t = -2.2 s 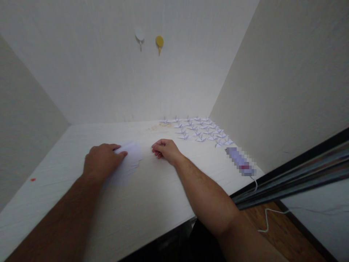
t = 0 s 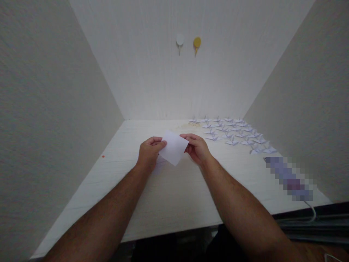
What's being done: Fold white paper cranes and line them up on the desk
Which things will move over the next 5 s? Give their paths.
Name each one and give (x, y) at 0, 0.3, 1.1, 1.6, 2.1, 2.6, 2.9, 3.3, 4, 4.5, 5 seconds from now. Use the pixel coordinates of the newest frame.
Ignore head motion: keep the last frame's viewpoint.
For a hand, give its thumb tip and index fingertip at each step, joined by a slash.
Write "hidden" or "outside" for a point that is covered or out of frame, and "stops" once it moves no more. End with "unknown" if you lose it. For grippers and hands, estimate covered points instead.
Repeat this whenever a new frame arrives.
left hand: (168, 142)/(164, 141) (165, 140)/(162, 141) (168, 142)/(167, 144) (171, 142)/(170, 142) (173, 144)/(170, 144) stops
right hand: (185, 139)/(182, 137) (184, 142)/(180, 138) (182, 140)/(180, 136) (176, 146)/(178, 144) stops

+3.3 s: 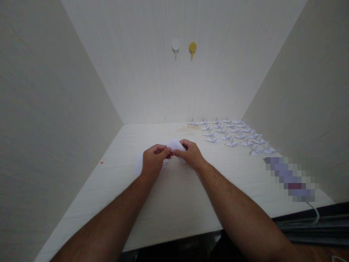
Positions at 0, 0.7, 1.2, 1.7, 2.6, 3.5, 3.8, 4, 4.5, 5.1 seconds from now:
white square paper sheet: (176, 148) (176, 148) (176, 148) (177, 152) (186, 163) (196, 169) (188, 158) (179, 153) (181, 153) (174, 151)
left hand: (172, 148)/(169, 149) (172, 148)/(169, 149) (172, 148)/(169, 149) (171, 148)/(169, 150) (181, 156)/(178, 156) (190, 161)/(187, 162) (180, 152)/(177, 154) (173, 147)/(171, 150) (173, 147)/(171, 149) (167, 144)/(166, 147)
right hand: (172, 152)/(176, 149) (172, 152)/(176, 149) (172, 152)/(176, 149) (173, 152)/(176, 149) (187, 149)/(190, 152) (197, 159)/(201, 164) (188, 154)/(192, 158) (181, 150)/(184, 154) (179, 154)/(180, 157) (178, 154)/(183, 163)

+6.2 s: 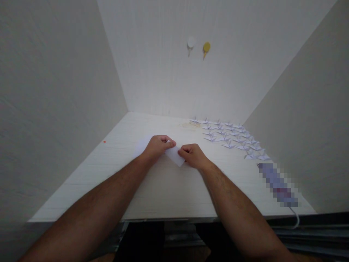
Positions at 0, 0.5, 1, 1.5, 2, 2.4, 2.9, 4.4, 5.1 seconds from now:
white square paper sheet: (175, 154) (176, 152) (170, 142) (175, 154) (178, 150) (181, 148) (181, 151) (180, 149) (181, 147)
left hand: (177, 143)/(174, 145) (173, 139)/(172, 142) (166, 133)/(167, 135) (175, 139)/(174, 144) (177, 141)/(176, 144) (178, 146)/(179, 144) (180, 148)/(178, 147) (180, 147)/(178, 148) (178, 143)/(176, 145)
right hand: (179, 152)/(185, 158) (179, 148)/(187, 157) (186, 144)/(184, 143) (181, 155)/(178, 151) (183, 146)/(186, 147) (185, 144)/(187, 145) (182, 146)/(185, 147) (182, 146)/(185, 148) (182, 142)/(185, 144)

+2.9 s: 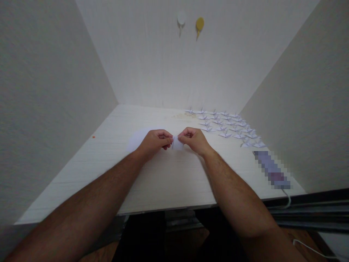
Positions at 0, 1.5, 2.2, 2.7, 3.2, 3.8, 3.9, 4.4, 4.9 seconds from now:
white square paper sheet: (177, 143) (175, 141) (176, 138) (177, 139) (176, 139) (173, 136) (173, 136) (173, 142) (170, 145)
left hand: (175, 140)/(173, 139) (175, 139)/(173, 140) (173, 135)/(171, 137) (174, 135)/(171, 137) (172, 135)/(170, 137) (170, 132)/(168, 135) (170, 133)/(167, 135) (174, 135)/(173, 132) (172, 134)/(170, 137)
right hand: (177, 138)/(181, 139) (177, 138)/(180, 139) (177, 134)/(180, 135) (179, 131)/(183, 136) (179, 131)/(182, 137) (176, 134)/(177, 140) (177, 135)/(177, 141) (174, 139)/(176, 146) (172, 140)/(177, 150)

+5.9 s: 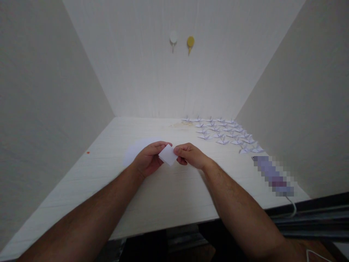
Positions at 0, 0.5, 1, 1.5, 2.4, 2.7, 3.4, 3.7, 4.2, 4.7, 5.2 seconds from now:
left hand: (167, 146)/(171, 146) (166, 145)/(167, 144) (171, 150)/(171, 150) (171, 152)/(169, 155) (169, 150)/(166, 152) (171, 149)/(170, 152) (172, 148)/(170, 151) (174, 150)/(171, 150) stops
right hand: (174, 150)/(179, 159) (167, 159)/(170, 145) (178, 147)/(178, 152) (178, 150)/(177, 155) (178, 153)/(172, 152) (179, 153)/(173, 152) (176, 155)/(175, 147) (176, 156)/(175, 148) (175, 152)/(175, 151) (176, 151)/(178, 153) (175, 152)/(180, 155)

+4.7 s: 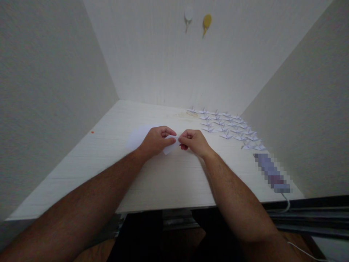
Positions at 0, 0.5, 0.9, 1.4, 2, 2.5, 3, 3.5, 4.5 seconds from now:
right hand: (178, 140)/(180, 142) (178, 140)/(182, 144) (178, 142)/(184, 145) (179, 141)/(181, 144) (179, 141)/(181, 144) (177, 144)/(179, 147) (177, 142)/(184, 146) (178, 141)/(188, 150) (181, 134)/(180, 138)

